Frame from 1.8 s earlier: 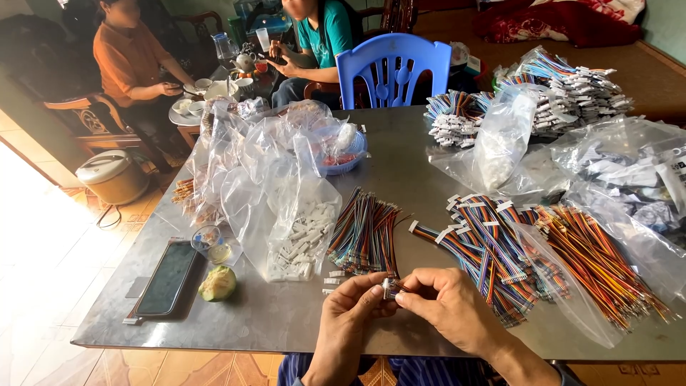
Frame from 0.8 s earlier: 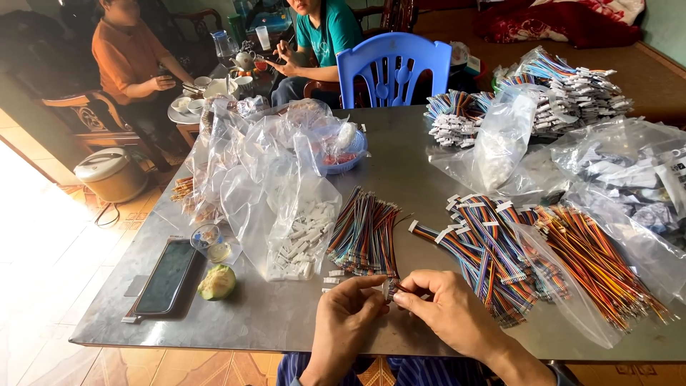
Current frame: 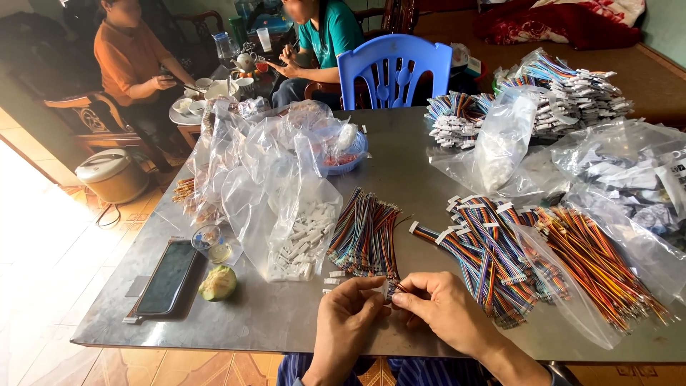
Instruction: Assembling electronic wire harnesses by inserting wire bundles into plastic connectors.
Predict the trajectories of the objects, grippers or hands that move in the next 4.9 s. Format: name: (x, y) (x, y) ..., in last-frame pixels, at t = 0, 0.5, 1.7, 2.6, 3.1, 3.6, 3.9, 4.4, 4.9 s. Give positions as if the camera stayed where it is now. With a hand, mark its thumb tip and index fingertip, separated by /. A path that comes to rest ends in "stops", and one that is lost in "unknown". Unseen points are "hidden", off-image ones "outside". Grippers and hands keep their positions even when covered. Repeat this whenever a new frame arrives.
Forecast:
multicolored ribbon wire bundle: (407, 292) (404, 288) (384, 269) (424, 329) (418, 345) (436, 331) (444, 328) (431, 336) (433, 337)
white plastic connector: (388, 288) (386, 283) (368, 212) (388, 288) (381, 311) (382, 314) (382, 315) (384, 294) (385, 295)
left hand: (381, 295)/(385, 283) (383, 287)/(386, 298) (401, 314)/(396, 324) (401, 306)/(386, 285) (389, 298)/(386, 312) (392, 298)/(397, 297) (387, 304)/(388, 295) (379, 289)/(381, 282) (379, 289)/(384, 286)
right hand: (393, 297)/(396, 311) (392, 293)/(393, 306) (388, 308)/(389, 310) (406, 293)/(418, 301) (393, 318)/(402, 325) (401, 289)/(402, 296) (409, 279)/(408, 288) (399, 293)/(398, 302) (399, 293)/(400, 304)

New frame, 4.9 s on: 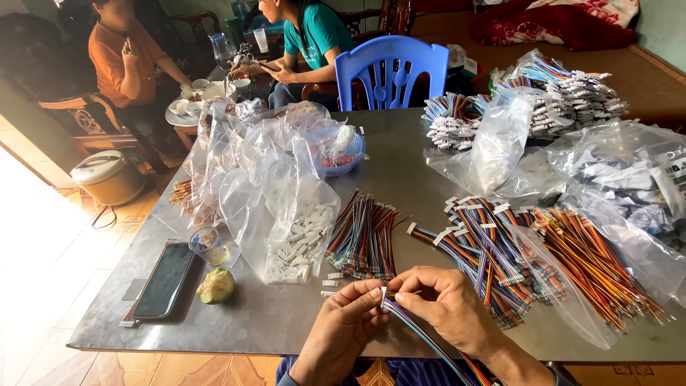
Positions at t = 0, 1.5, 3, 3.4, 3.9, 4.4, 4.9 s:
multicolored ribbon wire bundle: (432, 339) (440, 340) (466, 277) (473, 275) stops
white plastic connector: (384, 297) (388, 295) (440, 238) stops
multicolored ribbon wire bundle: hidden hidden hidden (367, 230) (395, 236) (390, 275) (396, 318)
left hand: (378, 291)/(383, 288) (387, 298)/(385, 288) (355, 283)/(353, 267) (362, 294)/(354, 266) (366, 289)/(360, 269) (393, 313)/(388, 314) (370, 333)/(363, 341)
right hand: (398, 296)/(399, 307) (396, 298)/(400, 309) (439, 245)/(443, 238) (349, 249)/(367, 238) (404, 256)/(393, 260) (389, 294)/(387, 291) (406, 253)/(392, 248)

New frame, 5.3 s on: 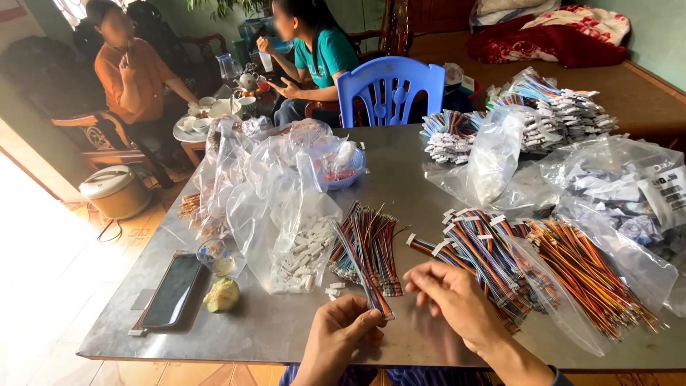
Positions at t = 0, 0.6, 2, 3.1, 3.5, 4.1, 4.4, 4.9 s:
multicolored ribbon wire bundle: (364, 277) (393, 275) (408, 282) (427, 303) (420, 344) (420, 339) (422, 344) (441, 333)
left hand: (379, 311)/(380, 319) (384, 316)/(380, 327) (392, 322)/(390, 327) (412, 353)/(402, 353) (391, 316)/(386, 310) (379, 306)/(370, 321) (381, 313)/(374, 318) (337, 304)/(334, 304)
right hand: (413, 280)/(403, 282) (389, 311)/(390, 316) (384, 313)/(384, 311) (420, 272)/(419, 267) (388, 319)/(399, 324) (383, 317)/(387, 326) (384, 316)/(390, 327) (403, 297)/(406, 307)

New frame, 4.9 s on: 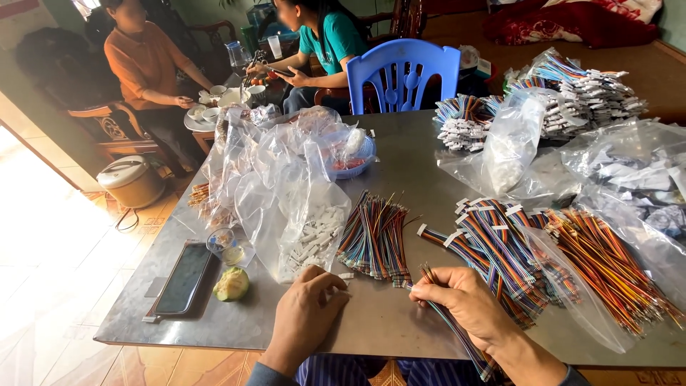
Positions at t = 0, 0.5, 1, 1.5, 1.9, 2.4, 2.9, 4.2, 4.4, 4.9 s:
multicolored ribbon wire bundle: (452, 326) (452, 324) (435, 299) (428, 292) (429, 294) (427, 294) (425, 292) (421, 296) stops
white plastic connector: (336, 289) (377, 294) (391, 283) (392, 283) (393, 285) stops
left hand: (345, 294)/(343, 295) (379, 298)/(381, 291) (386, 281)/(393, 270) (385, 282)/(394, 271) (386, 282)/(396, 273) (389, 285)/(397, 276) (389, 291)/(397, 279) stops
right hand: (413, 289)/(416, 299) (408, 290)/(414, 302) (404, 290)/(408, 304) (401, 292)/(402, 301) (402, 293)/(409, 308) (404, 294)/(414, 311) (403, 295)/(412, 307) (403, 302)/(413, 313) (401, 300)/(407, 311) (401, 296)/(410, 307)

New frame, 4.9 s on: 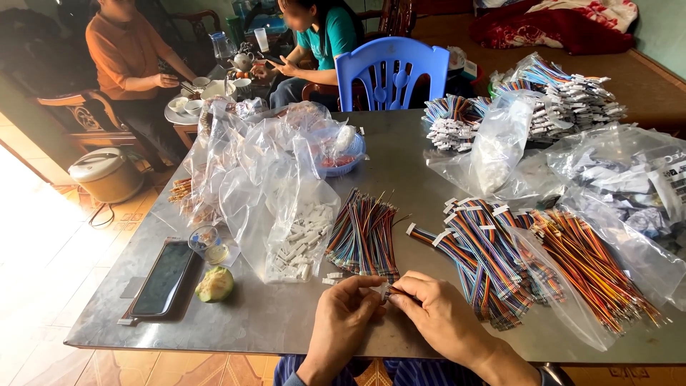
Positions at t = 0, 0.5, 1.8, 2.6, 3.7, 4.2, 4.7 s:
multicolored ribbon wire bundle: (408, 297) (408, 291) (383, 259) (403, 270) (402, 355) (416, 347) (434, 336)
white plastic connector: (385, 291) (387, 282) (367, 205) (391, 211) (360, 321) (364, 329) (370, 316)
left hand: (378, 293)/(387, 283) (385, 287)/(387, 304) (392, 307)/(383, 321) (400, 322)/(395, 329) (393, 310)/(381, 317) (385, 299)/(376, 310) (380, 328)/(383, 314)
right hand: (391, 296)/(399, 307) (392, 294)/(409, 311) (388, 309)/(387, 303) (401, 292)/(401, 290) (383, 326)/(401, 337) (388, 306)/(389, 313) (411, 276)/(410, 283)

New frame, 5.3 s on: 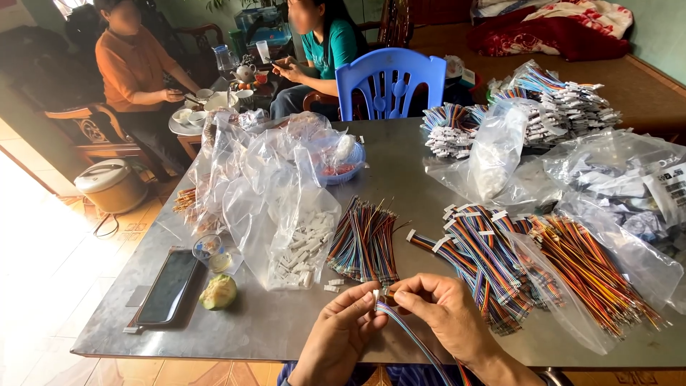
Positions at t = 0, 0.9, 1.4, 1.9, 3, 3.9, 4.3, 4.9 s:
multicolored ribbon wire bundle: (423, 345) (423, 349) (425, 350) (429, 345) (404, 309) (410, 311) (481, 279) (481, 279)
white plastic connector: (377, 300) (379, 302) (382, 304) (382, 297) (382, 299) (373, 294) (443, 245) (443, 245)
left hand: (371, 299)/(377, 286) (375, 299)/(379, 291) (378, 301)/(382, 292) (380, 303)/(379, 290) (381, 304)/(379, 295) (371, 303)/(373, 290) (361, 283)/(371, 268) (399, 333)/(402, 313)
right hand: (397, 295)/(389, 298) (394, 300)/(390, 307) (395, 299)/(391, 307) (393, 300)/(394, 308) (390, 305)/(391, 312) (396, 308)/(391, 309) (431, 275)/(433, 271) (391, 298)/(391, 306)

